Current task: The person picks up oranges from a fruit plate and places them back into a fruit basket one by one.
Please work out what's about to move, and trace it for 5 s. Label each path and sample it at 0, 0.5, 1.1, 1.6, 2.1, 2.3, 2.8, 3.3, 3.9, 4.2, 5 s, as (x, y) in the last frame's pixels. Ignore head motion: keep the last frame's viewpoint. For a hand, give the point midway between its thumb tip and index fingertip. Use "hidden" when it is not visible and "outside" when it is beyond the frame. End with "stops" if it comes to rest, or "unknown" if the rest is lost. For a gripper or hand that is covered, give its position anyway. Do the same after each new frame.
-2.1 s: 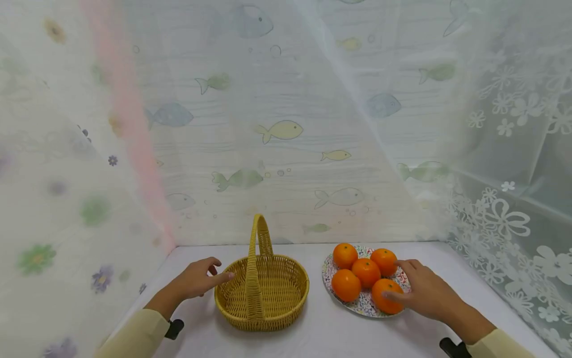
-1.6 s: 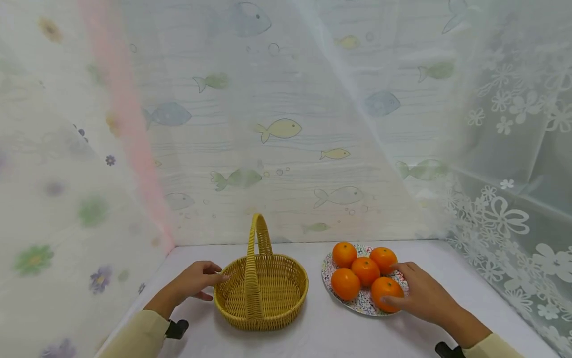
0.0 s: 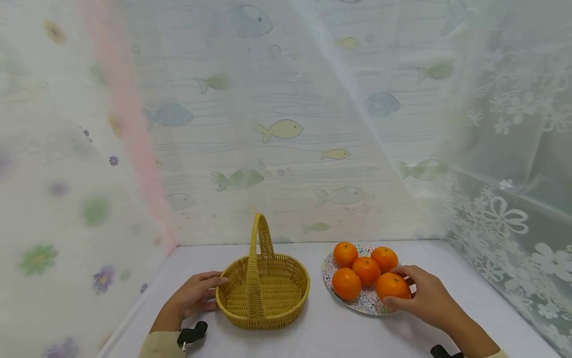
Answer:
orange: (392, 289) (386, 273) (370, 256) (351, 247) (334, 246) (329, 248) (303, 259) (293, 271) (286, 287) (286, 290) (285, 294)
right hand: (382, 286) (376, 268) (362, 250) (345, 241) (330, 240) (324, 242) (298, 255) (287, 267) (281, 282) (280, 287) (280, 291)

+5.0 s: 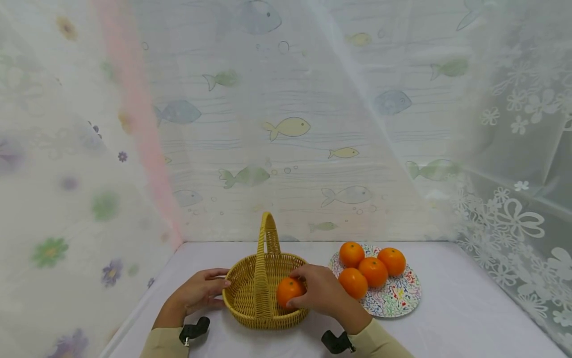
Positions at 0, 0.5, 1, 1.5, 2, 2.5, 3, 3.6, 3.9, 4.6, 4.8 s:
right hand: (286, 290) (287, 289) (296, 277) (317, 258) (338, 247) (358, 249) (367, 258) (368, 265) stops

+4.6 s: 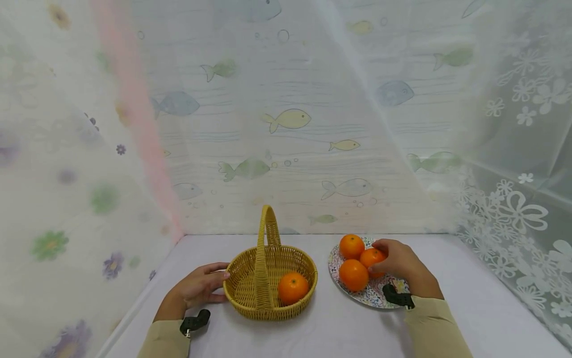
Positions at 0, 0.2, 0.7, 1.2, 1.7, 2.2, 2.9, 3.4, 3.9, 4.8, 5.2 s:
orange: (374, 263) (373, 261) (374, 256) (368, 249) (362, 243) (345, 243) (313, 247) (301, 248) (296, 254) (291, 260) (290, 262)
right hand: (368, 258) (368, 258) (368, 252) (365, 246) (359, 238) (341, 239) (310, 243) (297, 245) (291, 250) (288, 258) (287, 259)

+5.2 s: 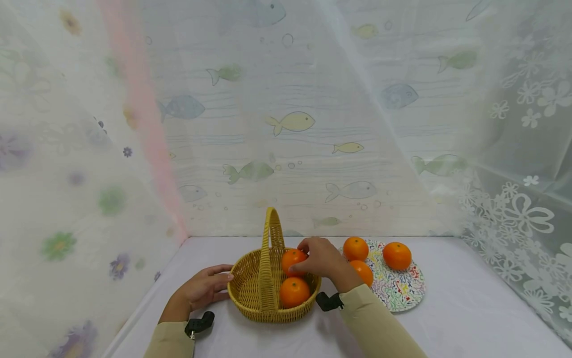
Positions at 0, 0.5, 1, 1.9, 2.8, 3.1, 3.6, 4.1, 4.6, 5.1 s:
orange: (294, 264) (289, 268) (278, 269) stops
right hand: (291, 261) (292, 261) (293, 260) (305, 252) (339, 245) (354, 241) (374, 240) (394, 243) (396, 248) (395, 252)

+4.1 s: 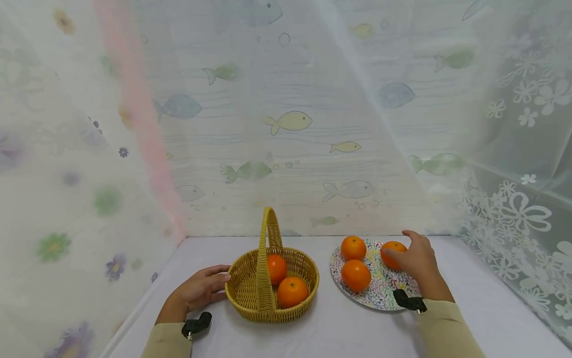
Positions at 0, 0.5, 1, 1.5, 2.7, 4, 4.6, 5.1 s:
orange: (393, 256) (393, 256) (393, 255) (392, 252) (352, 241) (306, 265) (303, 265) (301, 267)
right hand: (392, 242) (394, 248) (393, 251) (391, 248) (349, 235) (302, 262) (300, 261) (298, 265)

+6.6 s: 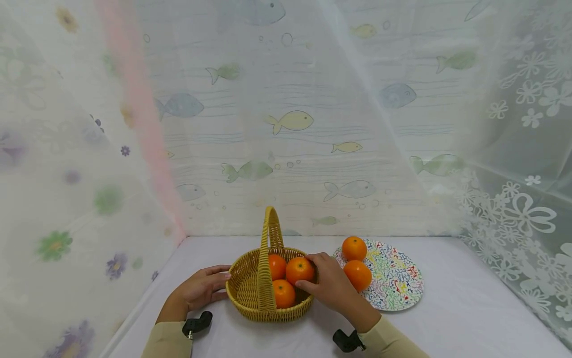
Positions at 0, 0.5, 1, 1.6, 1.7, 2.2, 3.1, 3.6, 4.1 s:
right hand: (298, 269) (300, 270) (301, 270) (308, 264) (311, 263) (332, 256) (352, 268) (351, 269) (347, 265)

